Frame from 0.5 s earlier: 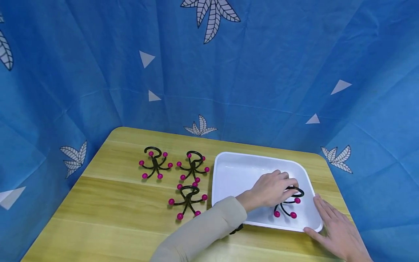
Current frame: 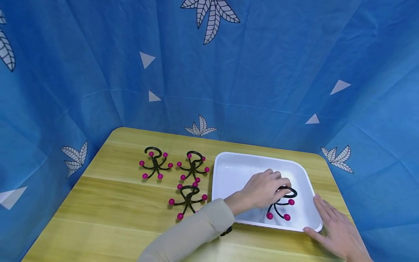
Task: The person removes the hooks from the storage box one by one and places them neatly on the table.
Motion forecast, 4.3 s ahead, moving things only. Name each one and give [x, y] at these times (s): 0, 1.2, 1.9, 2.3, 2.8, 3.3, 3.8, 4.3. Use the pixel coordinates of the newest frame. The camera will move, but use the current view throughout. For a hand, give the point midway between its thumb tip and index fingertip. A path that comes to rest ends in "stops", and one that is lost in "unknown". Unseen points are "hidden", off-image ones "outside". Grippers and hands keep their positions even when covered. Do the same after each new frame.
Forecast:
black six-prong hook with pink ball tips: [279, 199] [252, 192] [226, 181] [211, 175] [188, 170] [165, 179] [154, 186] [148, 196]
left hand: [289, 189] [263, 180] [236, 167] [218, 160] [191, 153] [166, 162] [154, 172] [147, 182]

